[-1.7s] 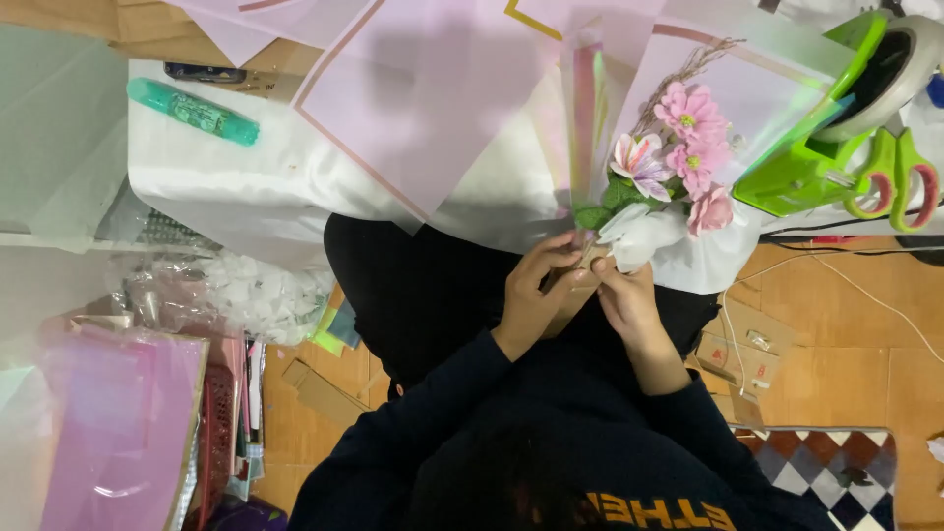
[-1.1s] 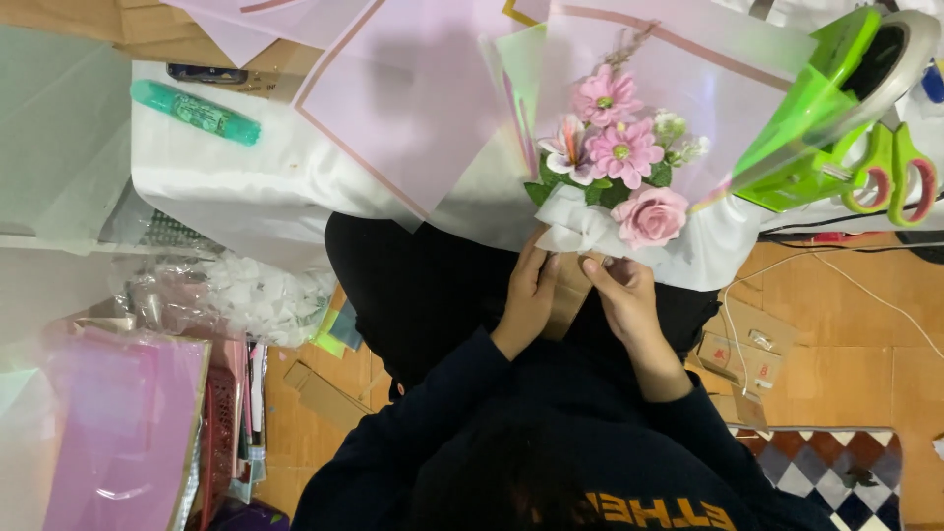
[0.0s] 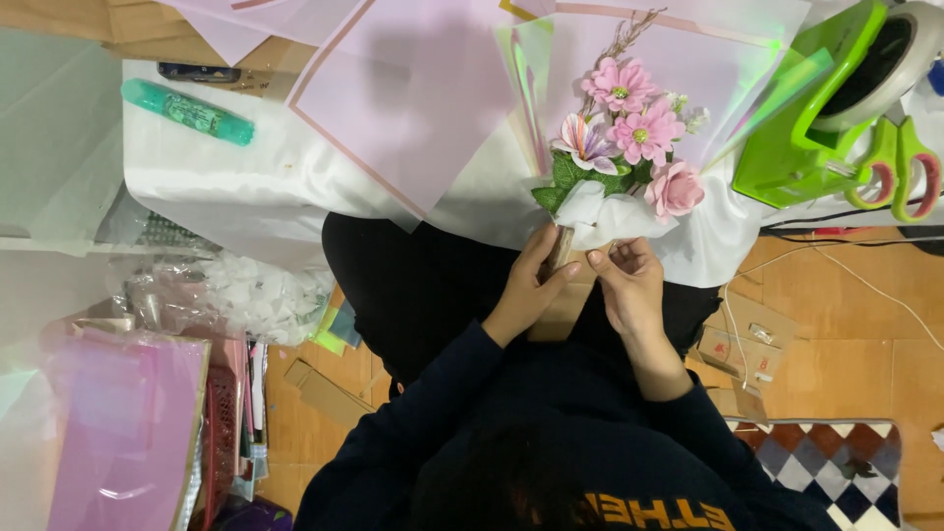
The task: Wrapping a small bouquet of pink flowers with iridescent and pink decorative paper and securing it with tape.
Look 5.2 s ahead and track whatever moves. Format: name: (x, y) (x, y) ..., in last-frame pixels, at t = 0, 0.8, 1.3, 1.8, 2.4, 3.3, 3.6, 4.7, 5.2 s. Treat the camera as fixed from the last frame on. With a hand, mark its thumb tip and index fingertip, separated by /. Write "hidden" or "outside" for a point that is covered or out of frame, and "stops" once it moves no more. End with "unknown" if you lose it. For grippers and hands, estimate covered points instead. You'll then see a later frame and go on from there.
pink flower bouquet in pink and iridescent wrapping: (619, 153) (619, 160) (588, 149) (598, 154) (590, 158) (747, 284) (711, 274) (673, 253) (666, 240)
left hand: (579, 265)/(560, 214) (586, 268)/(565, 207) (582, 275)/(564, 220) (578, 270)/(550, 220) (569, 263)/(545, 220) (582, 308)/(609, 272) (572, 315)/(592, 277) (559, 308)/(569, 264) (559, 300)/(568, 261)
right hand: (585, 252)/(607, 242) (579, 261)/(628, 220) (584, 267)/(636, 234) (585, 260)/(609, 254) (575, 254)/(595, 258) (932, 86)/outside (734, 138)/(682, 111) (719, 138)/(711, 134) (729, 97)/(720, 90)

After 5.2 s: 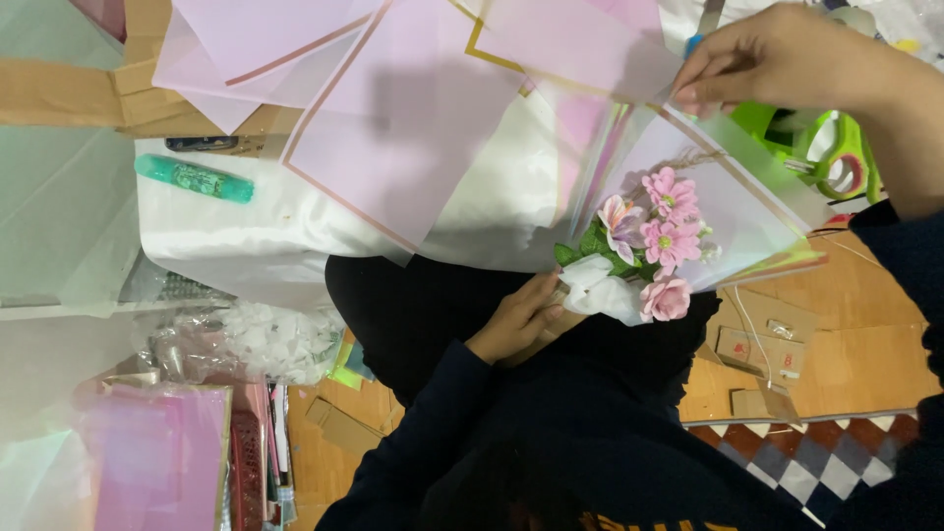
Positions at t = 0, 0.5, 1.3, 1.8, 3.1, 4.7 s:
pink flower bouquet in pink and iridescent wrapping: (652, 242) (550, 183) (571, 184) (566, 177) (574, 178) (647, 222)
left hand: (558, 310)/(564, 272) (526, 280)/(509, 244) (537, 282)/(524, 242) (535, 275)/(523, 235) (528, 267)/(522, 251) (561, 299)/(550, 275)
right hand: (690, 102)/(681, 97) outside/(915, 59) (553, 277)/(559, 236) (554, 274)/(560, 223) (563, 266)/(569, 241) unknown

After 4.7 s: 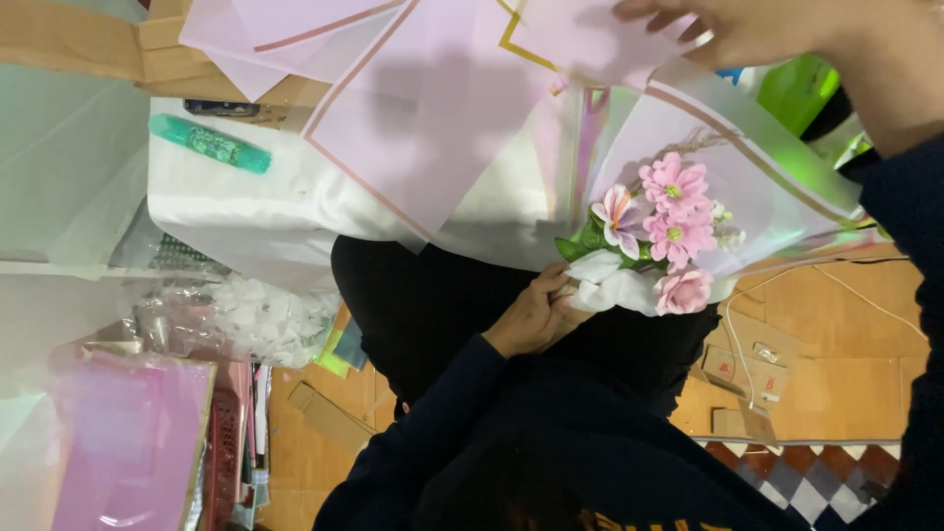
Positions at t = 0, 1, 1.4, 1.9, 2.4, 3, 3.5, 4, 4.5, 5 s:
pink flower bouquet in pink and iridescent wrapping: (661, 233) (626, 226) (620, 222) (611, 218) (608, 218) (588, 203) (592, 201) (588, 203) (601, 210) (602, 214)
left hand: (567, 302)/(559, 277) (551, 299)/(544, 278) (549, 297)/(543, 276) (547, 298)/(537, 276) (547, 298)/(537, 277) (543, 291)/(534, 277) (553, 290)/(543, 277) (552, 291)/(541, 277) (554, 291)/(541, 274) (557, 295)/(536, 271)

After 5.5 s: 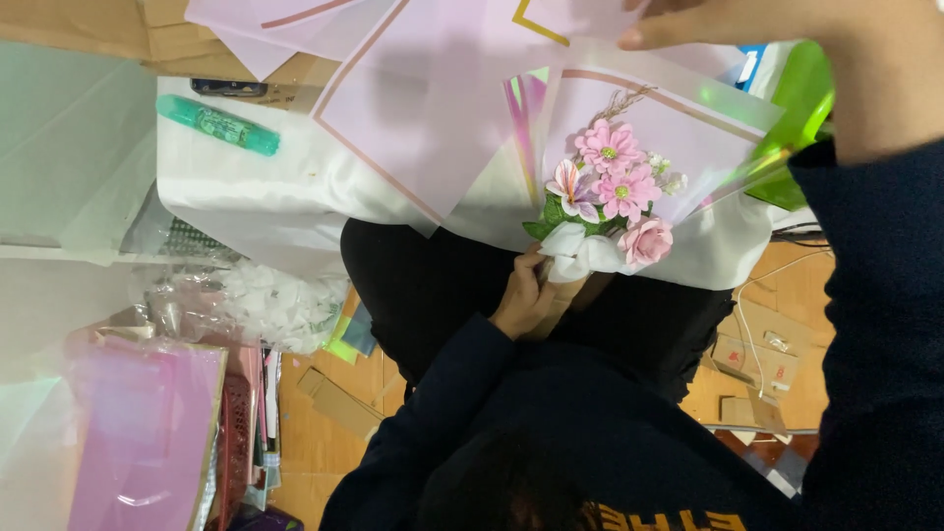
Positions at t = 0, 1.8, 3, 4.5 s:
pink flower bouquet in pink and iridescent wrapping: (608, 198) (577, 187) (586, 162) (610, 150)
left hand: (556, 274)/(543, 258) (547, 270)/(534, 251) (555, 263)/(535, 240) (569, 257)/(546, 235)

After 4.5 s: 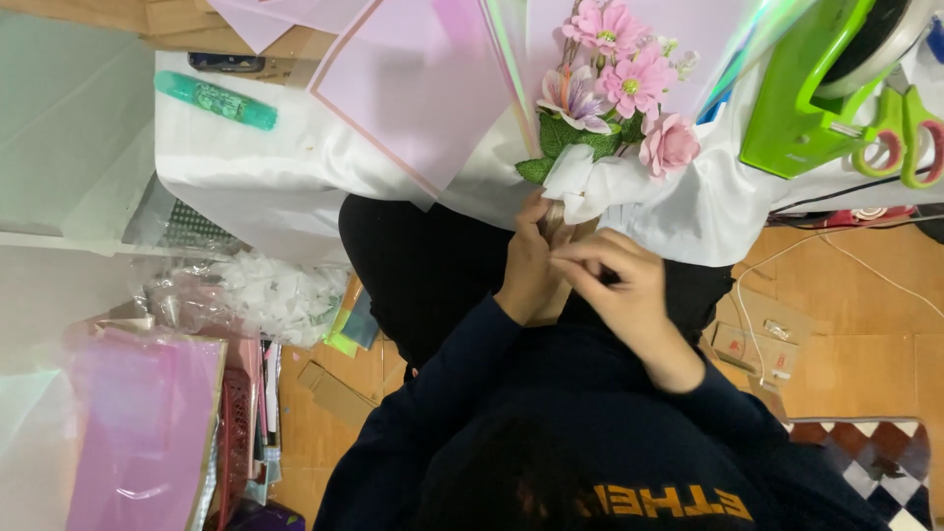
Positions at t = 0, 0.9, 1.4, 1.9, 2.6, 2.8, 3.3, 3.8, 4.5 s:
pink flower bouquet in pink and iridescent wrapping: (611, 112) (560, 113) (603, 140) (613, 138) (612, 147) (611, 148) (614, 145) (621, 144) (628, 147)
left hand: (571, 228)/(547, 206) (548, 228)/(527, 213) (570, 248)/(550, 225) (568, 245)/(554, 227) (572, 252)/(557, 236) (572, 250)/(559, 234) (577, 247)/(561, 228) stops
right hand: (559, 259)/(562, 252) (861, 163)/(843, 192) (828, 133)/(796, 185) (587, 253)/(617, 214) (586, 242)/(603, 215) (588, 242)/(604, 215) (582, 240)/(601, 217) (578, 237)/(599, 222) (595, 250)/(614, 234)

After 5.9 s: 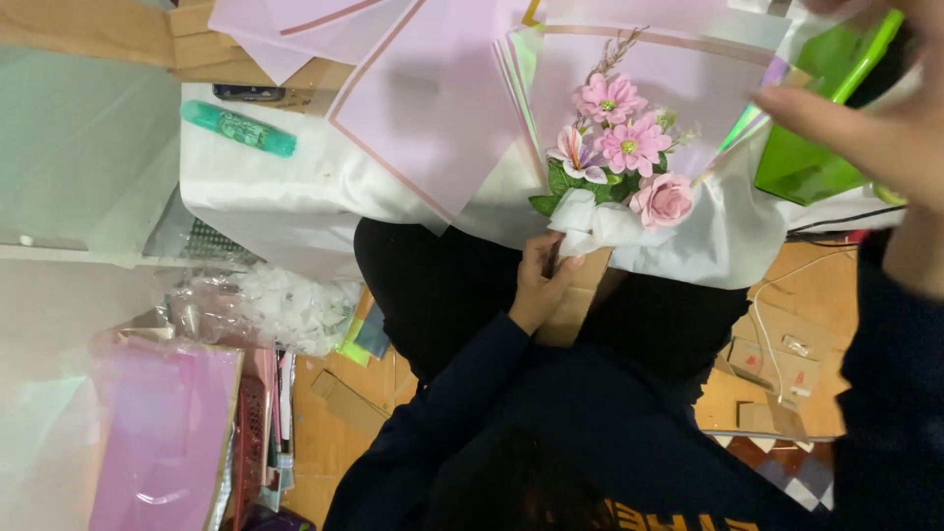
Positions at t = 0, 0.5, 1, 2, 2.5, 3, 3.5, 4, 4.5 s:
pink flower bouquet in pink and iridescent wrapping: (617, 159) (609, 155) (610, 161) (616, 163) (620, 163) (617, 165) (621, 175) (625, 173) (635, 168)

